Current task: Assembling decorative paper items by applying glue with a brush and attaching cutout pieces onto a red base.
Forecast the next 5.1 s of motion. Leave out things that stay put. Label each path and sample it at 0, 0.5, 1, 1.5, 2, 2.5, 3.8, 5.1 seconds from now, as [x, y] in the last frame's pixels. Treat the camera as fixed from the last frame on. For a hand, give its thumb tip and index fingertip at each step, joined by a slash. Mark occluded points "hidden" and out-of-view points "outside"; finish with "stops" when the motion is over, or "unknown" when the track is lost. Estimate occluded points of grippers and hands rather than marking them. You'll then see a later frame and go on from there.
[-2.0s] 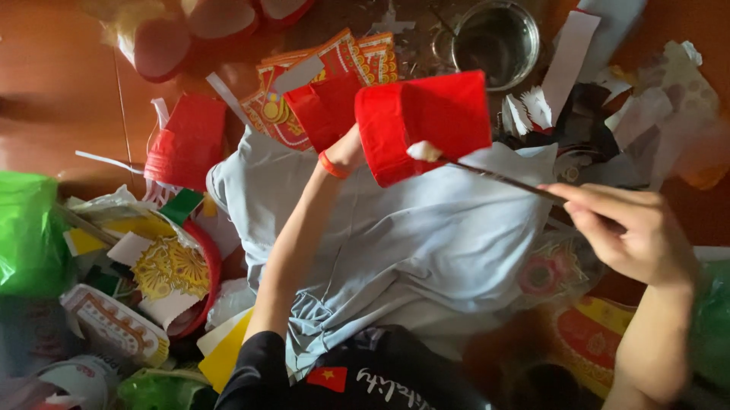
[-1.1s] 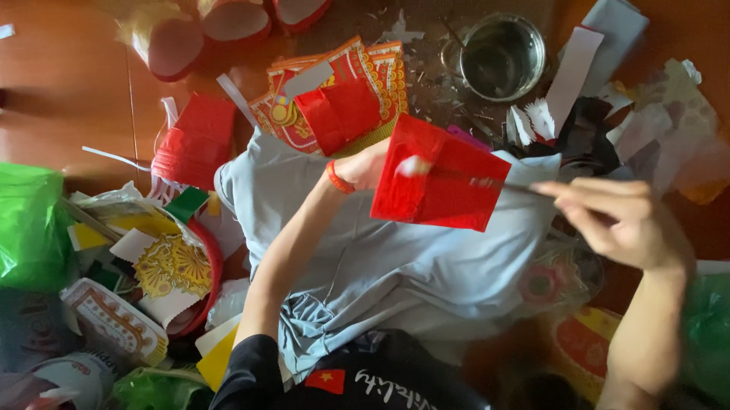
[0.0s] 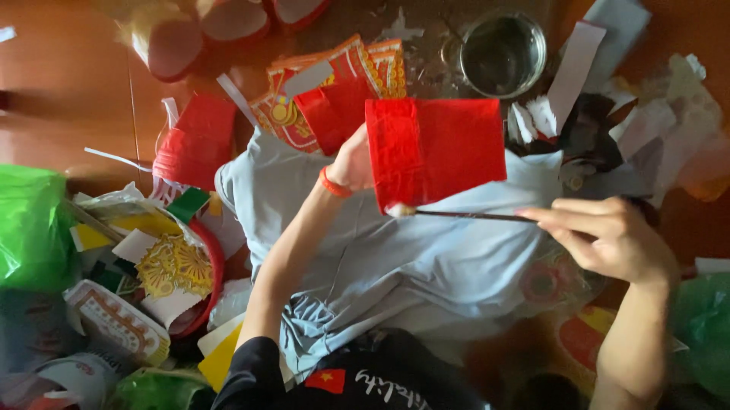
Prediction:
red paper hat base: [433, 150] [443, 180] [392, 137] [390, 179] [390, 202] [390, 191] [414, 202] [433, 96]
glue brush: [481, 215] [475, 174] [516, 71] [522, 92] stops
yellow crown-shaped cutout: [176, 268] [176, 268] [176, 268] [176, 268] [176, 268] [189, 257] [246, 218] [417, 116]
left hand: [365, 121]/[405, 117] [384, 152]/[415, 154] [332, 156]/[367, 141] [350, 210]/[382, 189] [349, 243]/[371, 248] [193, 253]/[184, 266] [243, 229]/[230, 222] [398, 100]/[397, 90]
right hand: [541, 226]/[520, 210] [539, 194]/[522, 178] [545, 87]/[541, 87] [434, 140]/[426, 111] [401, 155]/[390, 153] [382, 147]/[372, 147] [406, 161]/[396, 157] [449, 57]/[457, 64]

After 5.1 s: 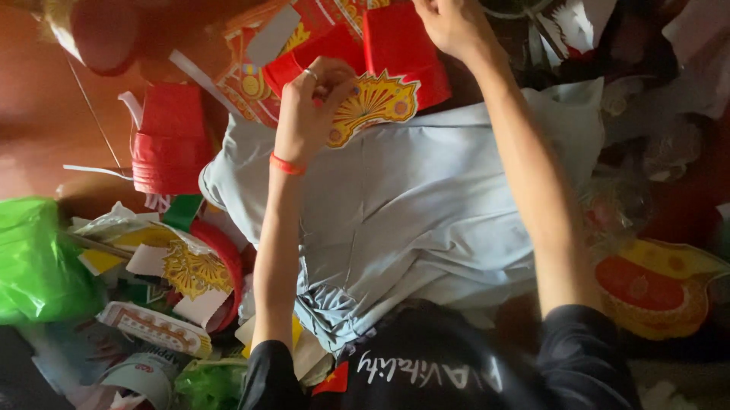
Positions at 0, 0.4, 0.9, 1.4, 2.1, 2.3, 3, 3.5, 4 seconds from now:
red paper hat base: [405, 51] [415, 17] [451, 42] [419, 63] [399, 32] [396, 32] [408, 22] [401, 14] [417, 18]
yellow crown-shaped cutout: [372, 105] [412, 76] [519, 27] [520, 26] [463, 42] [464, 50] [438, 62] [412, 54] [415, 67]
left hand: [352, 83]/[347, 71] [399, 46]/[396, 26] [441, 81]/[426, 20] [390, 107]/[365, 63] [382, 84]/[362, 42] [377, 85]/[353, 48] [387, 84]/[380, 69] [386, 90]/[375, 82] [385, 96]/[382, 90]
right hand: outside/[427, 2] [442, 50]/[434, 45] [572, 3]/[583, 11] [557, 6]/[551, 8] [500, 34]/[498, 28] [490, 42]/[488, 34] [461, 51]/[457, 45] [439, 34]/[446, 32] [435, 34]/[448, 31]

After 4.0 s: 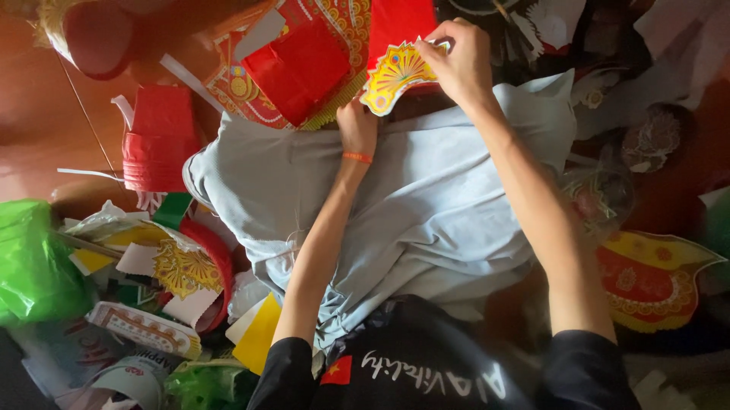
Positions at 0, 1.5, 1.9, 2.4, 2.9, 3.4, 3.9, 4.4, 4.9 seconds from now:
red paper hat base: [401, 30] [419, 79] [418, 95] [413, 101] [413, 99] [412, 99] [411, 94] [379, 113] [376, 114]
yellow crown-shaped cutout: [401, 75] [421, 147] [422, 162] [410, 168] [410, 155] [409, 150] [404, 141] [379, 164] [370, 173]
left hand: [374, 104]/[371, 99] [380, 152]/[392, 136] [361, 156]/[384, 146] [369, 168]/[388, 155] [363, 168]/[389, 163] [354, 165]/[390, 156] [358, 188]/[378, 151] [328, 163]/[360, 140] [324, 167]/[356, 142]
right hand: [418, 43]/[430, 40] [459, 143]/[442, 121] [453, 163]/[441, 130] [445, 173]/[431, 138] [447, 165]/[426, 140] [443, 168]/[424, 139] [445, 167]/[427, 151] [419, 181]/[410, 174] [415, 188]/[400, 184]

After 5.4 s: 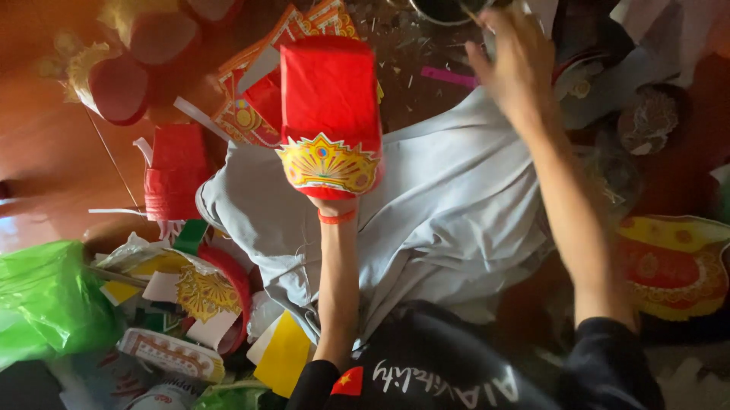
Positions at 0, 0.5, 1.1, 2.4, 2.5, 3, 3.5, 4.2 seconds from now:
red paper hat base: [331, 112] [350, 69] [387, 38] [380, 93] [371, 91] [365, 94] [364, 119] [377, 133]
glue brush: [473, 16] [468, 2] [511, 8] [495, 122] [506, 131] [529, 121] [513, 140] [459, 157]
yellow crown-shaped cutout: [327, 166] [338, 112] [366, 68] [326, 106] [317, 108] [329, 165] [328, 186] [335, 190]
left hand: [291, 162]/[314, 130] [297, 107]/[330, 87] [328, 54]/[358, 38] [286, 75]/[319, 59] [283, 81]/[314, 62] [274, 103]/[305, 84] [270, 138]/[297, 120] [276, 163]/[301, 147]
right hand: [468, 54]/[477, 30] [489, 17]/[489, 15] [544, 33]/[542, 54] [568, 138]/[552, 118] [573, 159]/[560, 137] [596, 156]/[588, 139] [602, 164]/[591, 151] [548, 175]/[542, 158]

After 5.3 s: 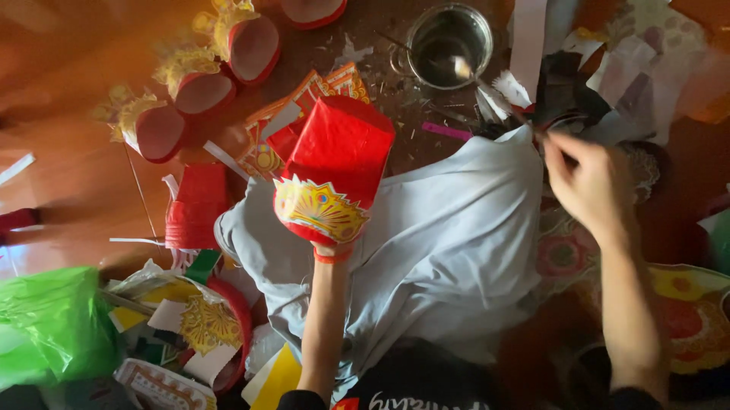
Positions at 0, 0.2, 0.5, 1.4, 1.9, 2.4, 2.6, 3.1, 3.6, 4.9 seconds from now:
red paper hat base: [339, 162] [357, 161] [376, 147] [389, 154] stops
glue brush: [504, 102] [483, 88] [461, 88] [452, 101] [449, 97] [447, 98] [447, 98] [468, 109] stops
yellow crown-shaped cutout: [319, 211] [341, 187] [364, 163] [384, 161] stops
red and yellow paper wing strip: hidden hidden hidden hidden hidden [271, 161] [261, 147] [305, 154] [345, 238] [362, 229]
red and yellow paper wing strip: hidden hidden hidden hidden hidden hidden [261, 147] [305, 154] [343, 239] hidden
red and yellow paper wing strip: hidden hidden hidden hidden hidden hidden [262, 147] [311, 154] [351, 235] [313, 218]
left hand: [302, 214]/[328, 190] [318, 190]/[338, 170] [340, 159]/[360, 142] [268, 160]/[272, 171] [273, 161]/[253, 158] [267, 161]/[262, 161] [265, 160]/[251, 157] [313, 199]/[304, 165] [349, 295]/[340, 225] [322, 271]/[309, 220]
right hand: [547, 148]/[544, 138] [504, 102]/[506, 106] [476, 96]/[478, 97] [462, 106]/[465, 102] [457, 103]/[461, 100] [450, 104]/[458, 103] [452, 105]/[461, 107] [367, 175]/[360, 135] [354, 277]/[338, 215] [360, 246]/[351, 201]

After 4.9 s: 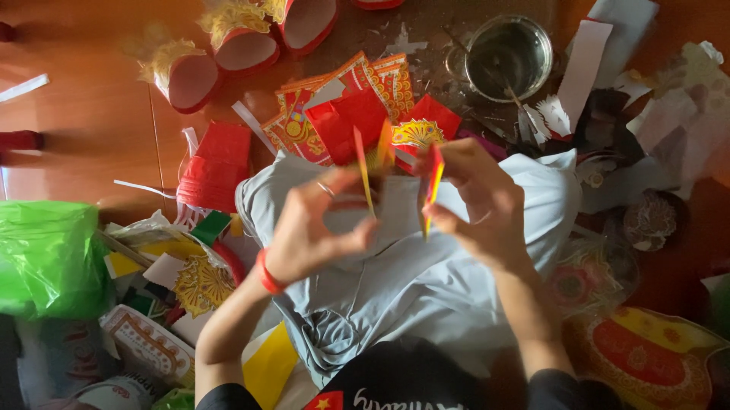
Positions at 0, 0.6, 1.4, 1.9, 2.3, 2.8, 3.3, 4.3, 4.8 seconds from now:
red and yellow paper wing strip: [432, 188] [471, 203] [519, 114] [535, 71] [534, 47] [544, 54] [553, 62] [575, 65] [591, 86]
red and yellow paper wing strip: hidden hidden [367, 105] [337, 64] [338, 51] [346, 56] [391, 74] [492, 51] [466, 72]
red and yellow paper wing strip: [364, 171] [250, 108] [277, 114] stops
left hand: [368, 226]/[365, 170] [266, 125]/[251, 123] [359, 120]/[346, 90] [320, 79]/[316, 64] [319, 68]/[316, 54] [327, 74]/[325, 60] [377, 82]/[377, 70] [465, 47]/[472, 36] [440, 66]/[449, 48]
right hand: [426, 206]/[429, 156] [480, 187]/[459, 181] [527, 110]/[526, 96] [536, 79]/[558, 50] [552, 39]/[550, 41] [523, 75]/[530, 42] [566, 68]/[571, 52] [588, 74]/[598, 58] [603, 93]/[611, 79]

